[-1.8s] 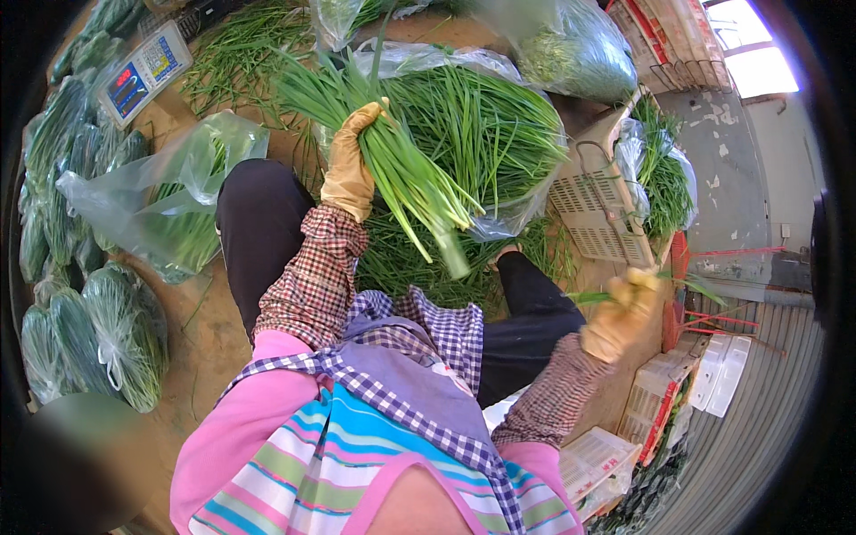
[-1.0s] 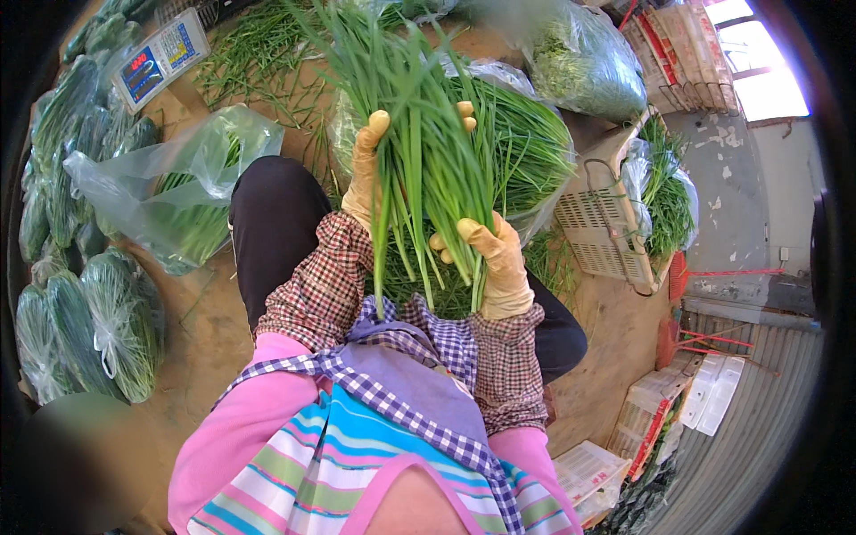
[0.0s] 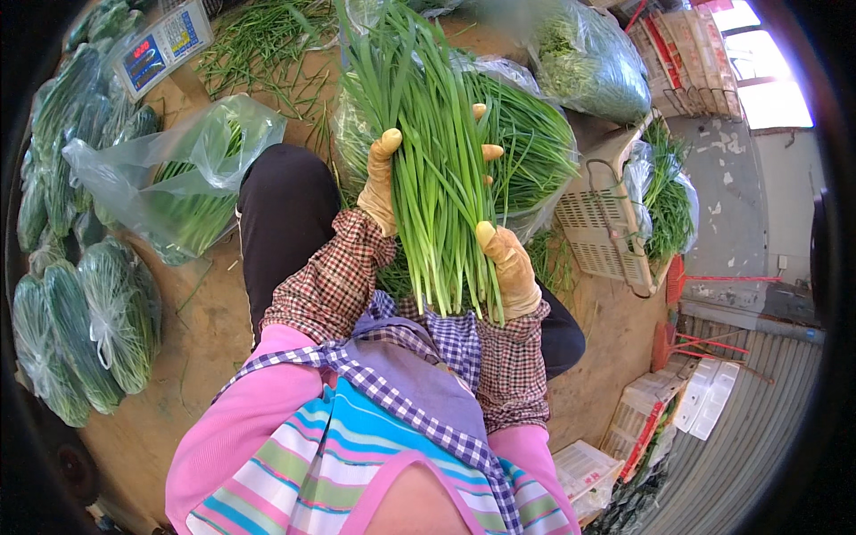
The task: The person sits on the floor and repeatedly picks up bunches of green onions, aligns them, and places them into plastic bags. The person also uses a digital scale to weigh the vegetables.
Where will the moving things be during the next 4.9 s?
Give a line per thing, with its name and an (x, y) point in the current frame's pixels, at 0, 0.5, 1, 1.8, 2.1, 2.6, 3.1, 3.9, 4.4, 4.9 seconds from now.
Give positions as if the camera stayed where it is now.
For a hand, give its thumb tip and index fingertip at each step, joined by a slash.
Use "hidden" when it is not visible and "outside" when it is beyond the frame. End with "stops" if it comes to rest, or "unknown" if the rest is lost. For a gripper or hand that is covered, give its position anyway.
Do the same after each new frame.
bunch of green onions: (435, 167) (433, 135) (442, 146) (554, 181) (557, 183) (494, 193) (212, 176) (186, 164) hidden hidden
clear plastic bag of green onions: (185, 181) (185, 181) (185, 181) (185, 181) (185, 181) (173, 195) (215, 184) (192, 175) (208, 171) (198, 163)
left hand: (398, 127)/(472, 104) (427, 161)/(478, 101) (410, 137)/(493, 121) (473, 267)/(493, 170) (469, 207)/(482, 163) (356, 136)/(351, 90) (171, 211)/(173, 201) (59, 229)/(60, 225) (49, 184)/(52, 175) (402, 199)/(382, 194)
right hand: (484, 226)/(451, 228) (480, 226)/(478, 197) (457, 266)/(446, 217) (502, 218)/(477, 164) (476, 187)/(470, 124) (238, 134)/(234, 138) (286, 94)/(288, 87) (276, 44)/(269, 56) (302, 93)/(322, 81) (451, 195)/(497, 200)

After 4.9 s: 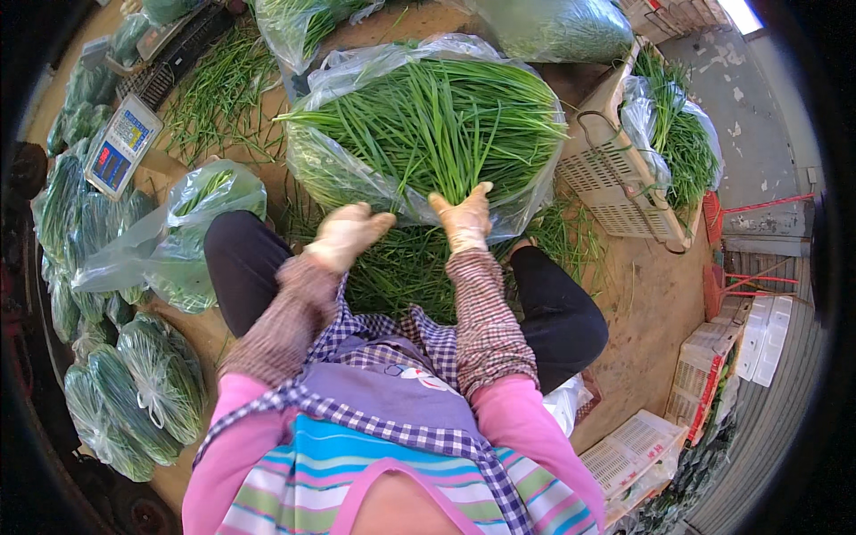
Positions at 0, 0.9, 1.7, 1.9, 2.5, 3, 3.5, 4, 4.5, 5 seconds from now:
bunch of green onions: (448, 147) (362, 179) (334, 208) (312, 209) (329, 160) (339, 168) (295, 154) (355, 110) (373, 138) (384, 146)
left hand: (378, 219)/(360, 218) (392, 172)/(424, 160) (349, 183)/(385, 167) (347, 192)/(372, 182) (397, 213)/(426, 188) (396, 206)/(420, 206) (302, 155)/(337, 141) (350, 151)/(375, 140) (393, 160)/(417, 151) (420, 184)/(436, 167)
right hand: (436, 196)/(492, 187) (404, 245)/(440, 194) (473, 236)/(447, 186) (423, 254)/(408, 256) (470, 220)/(480, 209) (564, 114)/(556, 105) (441, 226)/(432, 216) (554, 141)/(548, 126) (599, 124)/(579, 138) (500, 231)/(505, 216)

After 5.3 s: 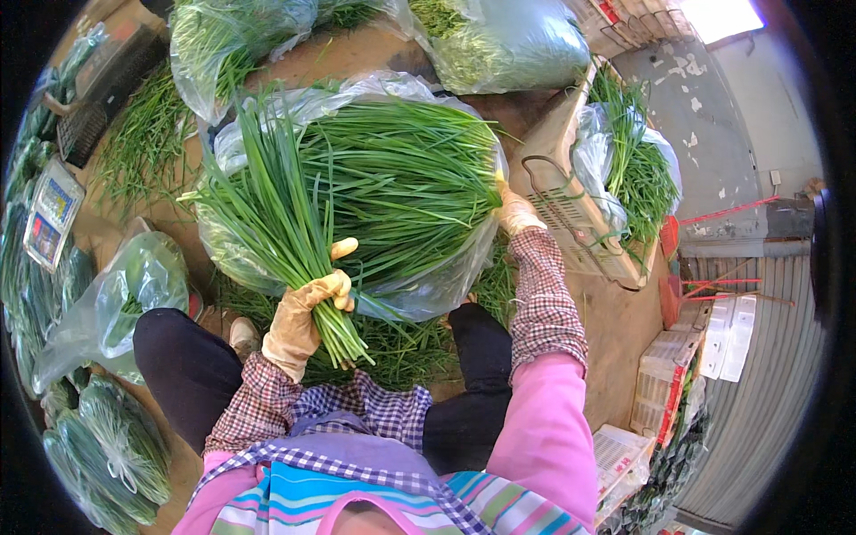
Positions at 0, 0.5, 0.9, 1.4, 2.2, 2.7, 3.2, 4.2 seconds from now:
bunch of green onions: (288, 234) (314, 241) (235, 246) (246, 219) (208, 242) (187, 256) (214, 254) (294, 260)
left hand: (333, 279)/(350, 246) (360, 281)/(372, 249) (283, 250)/(292, 218) (303, 253)/(305, 222) (247, 252)/(263, 225) (213, 257)/(225, 226) (247, 262)/(263, 235) (316, 284)/(341, 272)
right hand: (499, 213)/(507, 178) (445, 266)/(438, 269) (449, 306)/(452, 301) (451, 147)/(451, 111) (475, 213)/(486, 196) (390, 256)/(424, 246) (452, 284)/(430, 286) (356, 337)/(352, 304)

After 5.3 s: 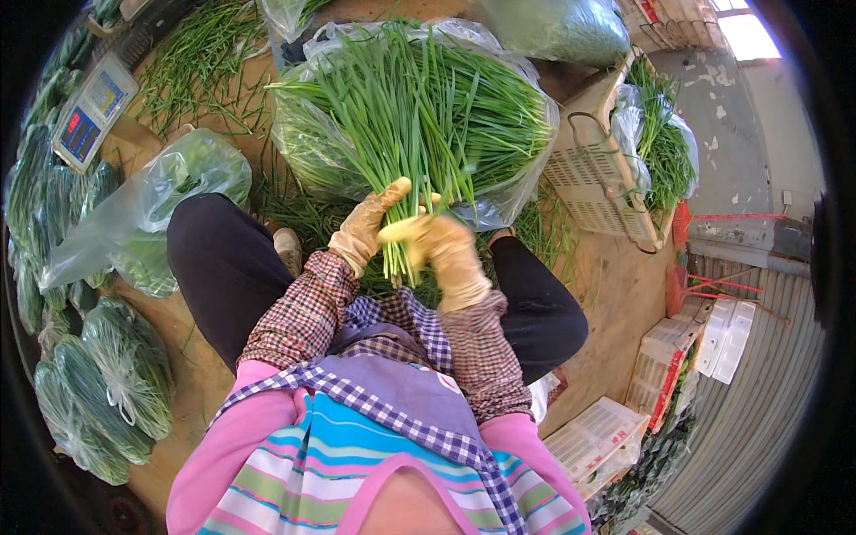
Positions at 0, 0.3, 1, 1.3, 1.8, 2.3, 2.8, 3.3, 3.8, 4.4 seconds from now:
bunch of green onions: (388, 154) (371, 145) (333, 144) (337, 142) (369, 152) (359, 144) (386, 139) (385, 134) (302, 125) (368, 141)
left hand: (399, 190)/(419, 187) (382, 193)/(402, 188) (343, 187)/(375, 151) (345, 181)/(375, 143) (380, 187)/(407, 168) (375, 198)/(406, 183) (429, 220)/(425, 178) (396, 215)/(398, 187) (333, 166)/(347, 120) (376, 187)/(399, 161)
right hand: (426, 227)/(407, 231) (449, 269)/(452, 256) (439, 175)/(455, 176) (508, 159)/(507, 157) (460, 179)/(484, 149) (376, 263)/(390, 228) (399, 140)/(399, 108) (577, 147)/(595, 106) (435, 190)/(453, 183) (430, 175)/(446, 156)

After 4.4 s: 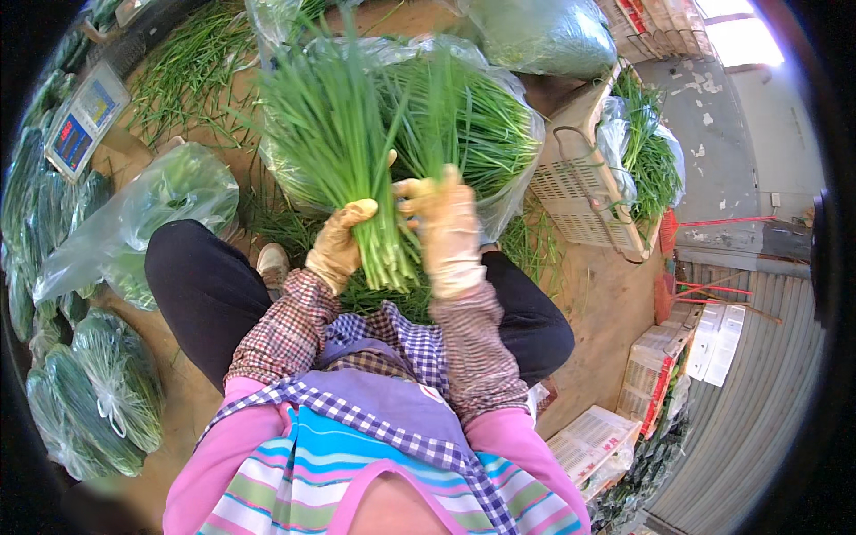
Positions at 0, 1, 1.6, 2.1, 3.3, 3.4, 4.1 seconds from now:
bunch of green onions: (350, 160) (314, 155) (333, 168) (334, 170) (319, 180) (317, 181) (323, 176)
left hand: (359, 206)/(382, 179) (330, 191)/(363, 157) (343, 205)/(384, 159) (343, 189)/(356, 192) (315, 216)/(349, 192) (309, 214)/(345, 190) (313, 216)/(353, 193)
right hand: (412, 193)/(428, 174) (622, 223)/(618, 223) (473, 213)/(450, 211) (561, 236)/(556, 237) (360, 269)/(366, 268) (374, 262)/(378, 258) (346, 257)/(359, 261)

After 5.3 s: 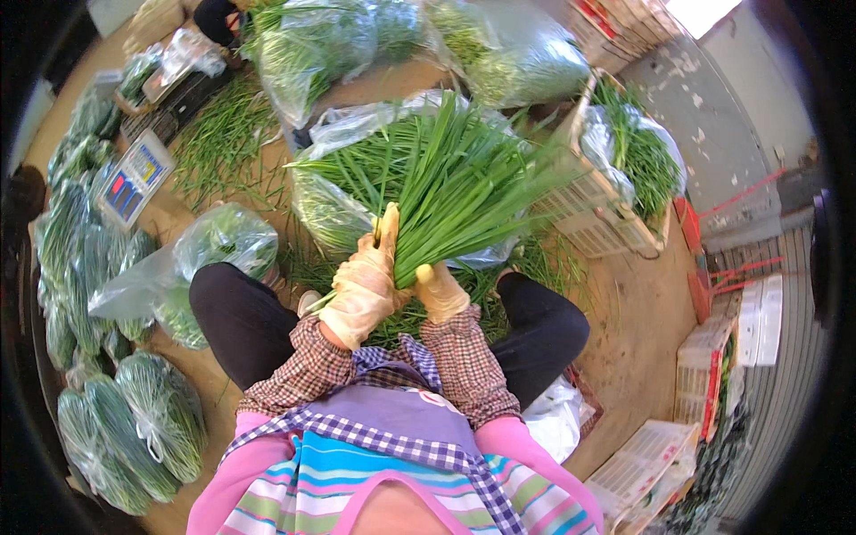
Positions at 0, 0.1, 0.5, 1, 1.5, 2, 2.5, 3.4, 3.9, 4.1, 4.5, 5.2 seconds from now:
bunch of green onions: (441, 207) (455, 216) (460, 213) (378, 208) (370, 196) (376, 204) (363, 213) (370, 219) stops
left hand: (408, 290)/(385, 207) (410, 297)/(401, 205) (399, 283)/(363, 191) (385, 288)/(411, 251) (384, 294)/(407, 239) (378, 284)/(411, 257) (388, 256)/(404, 233) (350, 237)/(393, 229) (362, 240)/(404, 242) (359, 241)/(392, 242) (349, 238)/(396, 238) (354, 239)/(398, 235)
right hand: (431, 271)/(404, 215) (440, 270)/(412, 212) (432, 251)/(419, 208) (417, 235)/(476, 194) (388, 235)/(438, 195) (430, 142)/(437, 120) (480, 269)/(496, 230) (392, 255)/(399, 227) (361, 283)/(368, 268) (378, 276)/(387, 246) (402, 263)/(402, 254) (397, 257)/(398, 246)

